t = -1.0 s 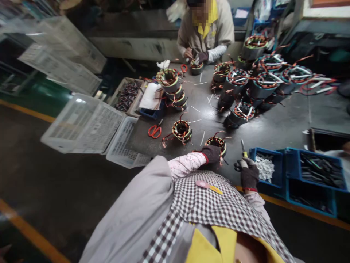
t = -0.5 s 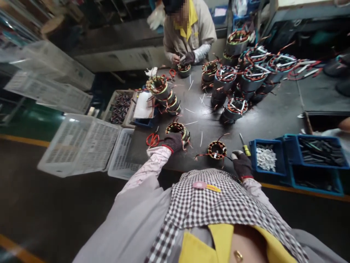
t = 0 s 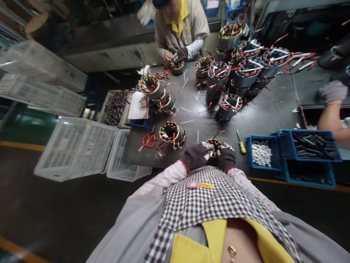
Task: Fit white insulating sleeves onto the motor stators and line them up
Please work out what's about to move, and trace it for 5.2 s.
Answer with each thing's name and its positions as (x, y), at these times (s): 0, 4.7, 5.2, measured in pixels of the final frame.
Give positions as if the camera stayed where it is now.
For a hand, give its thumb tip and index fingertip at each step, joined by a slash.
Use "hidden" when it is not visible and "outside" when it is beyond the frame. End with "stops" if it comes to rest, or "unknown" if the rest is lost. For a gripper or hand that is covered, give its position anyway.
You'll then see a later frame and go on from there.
stator with yellow rim: (214, 150) hidden (165, 134)

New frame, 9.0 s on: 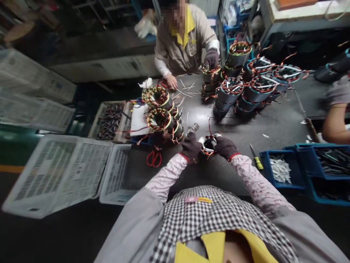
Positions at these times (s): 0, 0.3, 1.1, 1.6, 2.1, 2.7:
stator with white sleeves: (208, 146) (212, 149) (243, 180) (240, 175) stops
left hand: (205, 139)/(198, 130) (208, 144)/(207, 147) (226, 170)/(225, 154) (235, 185)/(234, 177) (239, 187)/(232, 179) (238, 186)/(233, 181)
right hand: (213, 142)/(213, 139) (216, 141)/(216, 141) (255, 160)/(250, 156) (252, 185)/(250, 179) (263, 173)/(261, 171) (264, 172)/(263, 174)

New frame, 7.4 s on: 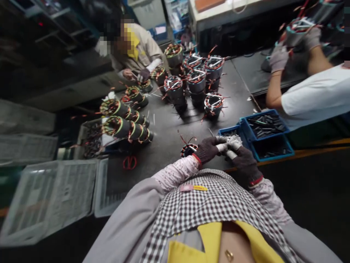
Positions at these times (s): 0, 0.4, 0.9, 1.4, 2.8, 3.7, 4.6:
left hand: (230, 148)/(228, 144) (189, 150)/(186, 147) (192, 153)/(190, 151) (194, 155)/(192, 153) (195, 156)/(192, 153) (189, 151)/(184, 149) (189, 151)/(184, 149)
right hand: (224, 151)/(223, 147) (218, 152)/(218, 146) (210, 158)/(213, 157) (209, 158)/(213, 158) (201, 160)/(201, 160) (208, 159)/(207, 157) (207, 158)/(206, 157)

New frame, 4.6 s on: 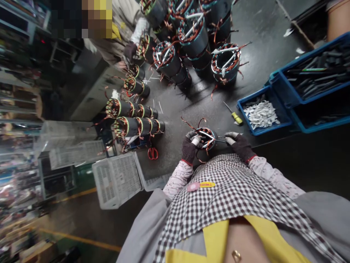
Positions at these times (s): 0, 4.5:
stator with white sleeves: (204, 140) (146, 153)
right hand: (226, 139)/(225, 138) (212, 136)/(214, 134)

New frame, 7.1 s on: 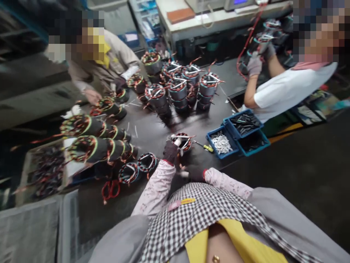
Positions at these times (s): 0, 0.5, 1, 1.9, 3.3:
stator with white sleeves: (182, 144) (176, 164) (178, 164) (183, 166) (183, 165)
left hand: (179, 142)/(175, 138) (172, 164)/(171, 159) unknown
right hand: (182, 167)/(187, 167) (247, 144)/(245, 145) (252, 142)/(252, 139) (199, 161)/(196, 157) (203, 163)/(200, 159)

